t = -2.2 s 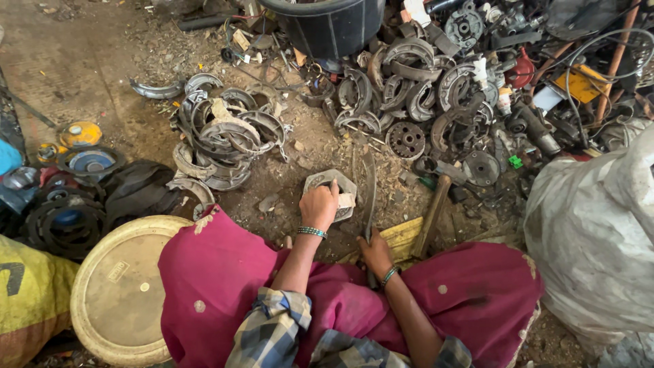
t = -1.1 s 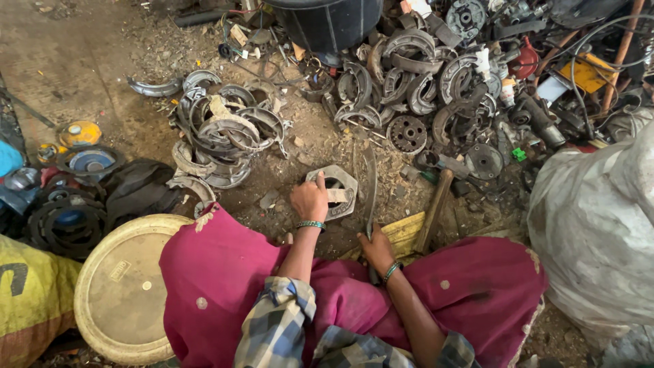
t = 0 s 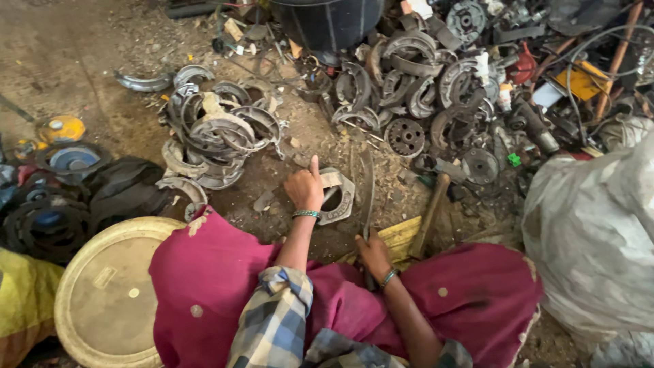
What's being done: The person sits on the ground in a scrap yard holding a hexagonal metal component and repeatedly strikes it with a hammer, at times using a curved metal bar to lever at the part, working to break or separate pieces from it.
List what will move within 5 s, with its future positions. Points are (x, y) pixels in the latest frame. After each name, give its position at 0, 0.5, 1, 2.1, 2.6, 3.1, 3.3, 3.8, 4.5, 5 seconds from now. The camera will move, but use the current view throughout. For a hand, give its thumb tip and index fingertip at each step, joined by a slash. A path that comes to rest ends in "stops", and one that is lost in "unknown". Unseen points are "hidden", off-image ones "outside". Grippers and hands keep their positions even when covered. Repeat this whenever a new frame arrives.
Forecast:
curved metal blade with dark handle: (369, 204) (381, 188) (416, 186) (433, 175) (440, 159) (426, 157) (366, 176) (397, 174) (368, 178) (350, 182)
right hand: (358, 238)/(363, 235) (366, 235)/(381, 218) (373, 231)/(386, 228) (380, 223)/(390, 220) (383, 222)/(397, 216) (379, 229)/(390, 223) (364, 226)/(375, 223) (371, 225)/(382, 221) (366, 229)/(376, 223) (359, 226)/(370, 221)

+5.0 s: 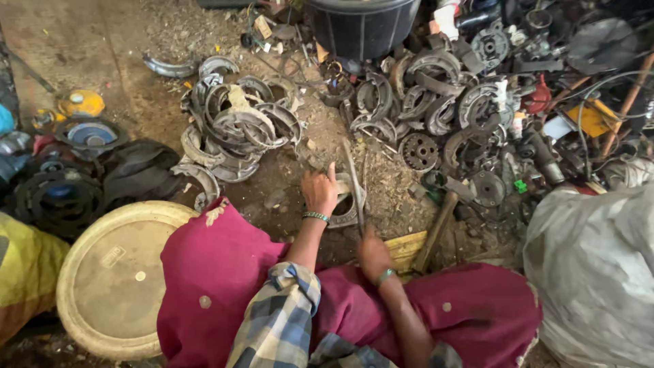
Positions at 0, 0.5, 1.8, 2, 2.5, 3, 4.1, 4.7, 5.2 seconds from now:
curved metal blade with dark handle: (356, 189) (384, 171) (380, 188) (485, 178) (440, 152) (399, 168) (390, 189) (380, 194) (382, 185)
brake shoe with pale lining: (341, 188) (343, 189) (343, 185) (343, 188) (342, 187) (343, 187) (344, 185) (341, 185) (328, 159)
left hand: (332, 164)/(324, 179) (335, 168)/(327, 183) (334, 166)/(326, 167) (335, 168)/(325, 181) (333, 168)/(323, 183) (335, 169)/(329, 178) (336, 167)/(326, 183) (334, 164)/(322, 173) (313, 150)/(323, 171)
right hand: (360, 234)/(371, 230) (369, 226)/(378, 225) (369, 235)/(386, 223) (402, 226)/(412, 224) (394, 229)/(409, 221) (377, 231)/(390, 230) (375, 233)/(386, 229) (369, 236)/(379, 235) (369, 223)/(382, 212)

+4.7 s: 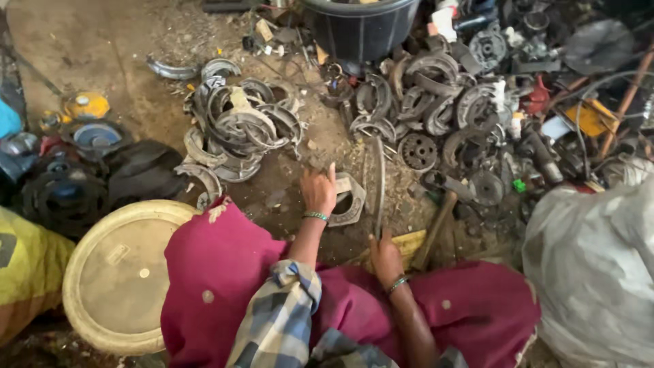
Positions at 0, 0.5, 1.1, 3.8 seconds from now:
brake shoe with pale lining: (341, 185) (329, 160) (234, 93) hidden
left hand: (334, 165)/(323, 174) (314, 150)/(324, 171) (226, 85)/(231, 84) unknown
right hand: (370, 236)/(379, 235) (369, 223)/(382, 212) (361, 213)/(372, 208) (368, 180)/(379, 170)

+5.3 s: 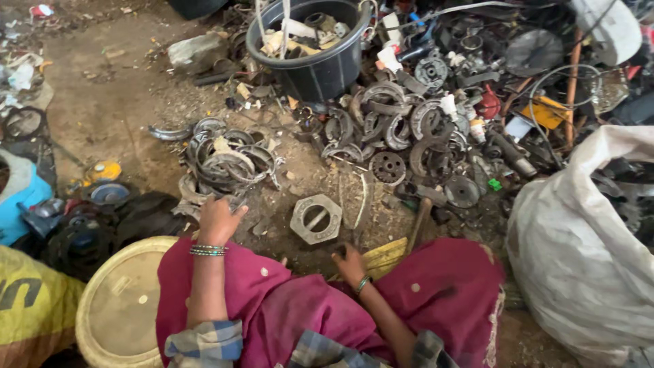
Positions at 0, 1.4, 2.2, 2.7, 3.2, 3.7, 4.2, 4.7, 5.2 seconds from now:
brake shoe with dark lining: hidden hidden hidden hidden hidden hidden hidden (354, 169) (371, 198)
left hand: (247, 209)/(229, 204) (319, 200)/(310, 189) (318, 200)/(308, 187) (309, 201)/(299, 186) (315, 201)/(305, 186) (314, 200)/(302, 184) (319, 194)/(308, 176) (326, 197)/(314, 180) (341, 209)/(329, 177)
right hand: (329, 250)/(336, 242) (333, 273)/(339, 258) (327, 253)/(342, 233) (376, 362)/(349, 301) (435, 362)/(435, 285) (472, 249)/(515, 198) (352, 174)/(363, 156) (342, 169)/(355, 165) (396, 199)/(394, 205)

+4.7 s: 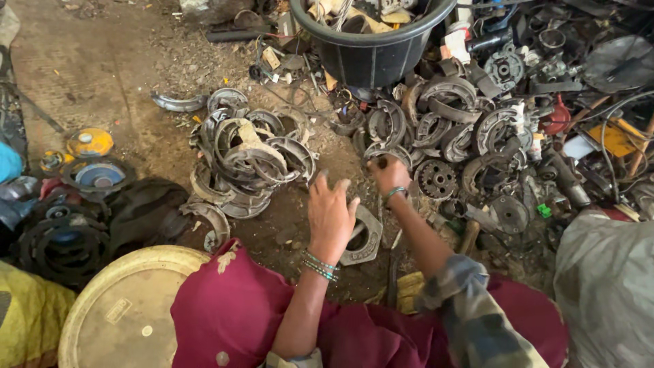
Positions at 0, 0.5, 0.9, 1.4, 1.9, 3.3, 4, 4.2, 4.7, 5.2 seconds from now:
hammer with wooden handle: (472, 230) (472, 230) (472, 230) (472, 230) (472, 230) (464, 228) (460, 226) (460, 224) (469, 228) (536, 206)
brake shoe with dark lining: (380, 164) (397, 201) (388, 229) (383, 234) (384, 235) (337, 221) (339, 212) stops
left hand: (357, 202)/(345, 180) (371, 216)/(362, 178) (391, 244)/(384, 219) (377, 230)/(369, 228) (382, 246)/(376, 227) (346, 244)/(342, 239) (357, 240)/(351, 227) (359, 240)/(351, 229) (359, 240)/(351, 228) (352, 239)/(350, 235)
right hand: (367, 162)/(381, 159) (425, 206)/(421, 212) (413, 231)/(401, 234) (408, 232)/(401, 229) (410, 230)/(401, 231) (464, 221)/(475, 220) (446, 222)/(450, 232) (443, 225)/(450, 232) (449, 225)/(463, 232) (502, 221)/(529, 210)

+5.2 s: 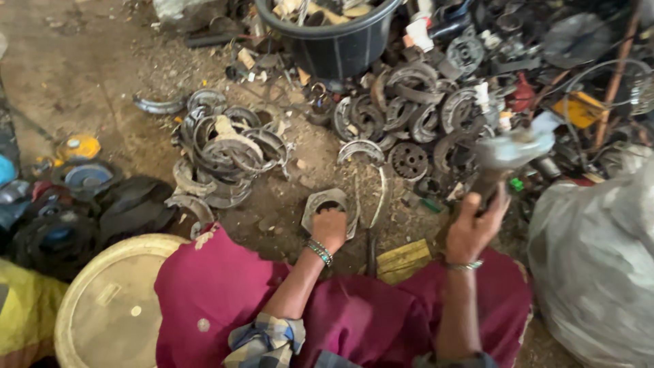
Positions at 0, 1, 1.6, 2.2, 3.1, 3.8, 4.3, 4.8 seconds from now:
hammer with wooden handle: (496, 174) (433, 209) (465, 213) (467, 211) (442, 209) (431, 213) (407, 226) (378, 223)
right hand: (472, 194)/(496, 182) (407, 238)/(425, 223) (430, 239)/(453, 226) (434, 235)/(462, 220) (415, 235)/(439, 218) (409, 242)/(436, 220) (398, 252)/(410, 243) (370, 245)/(384, 237)

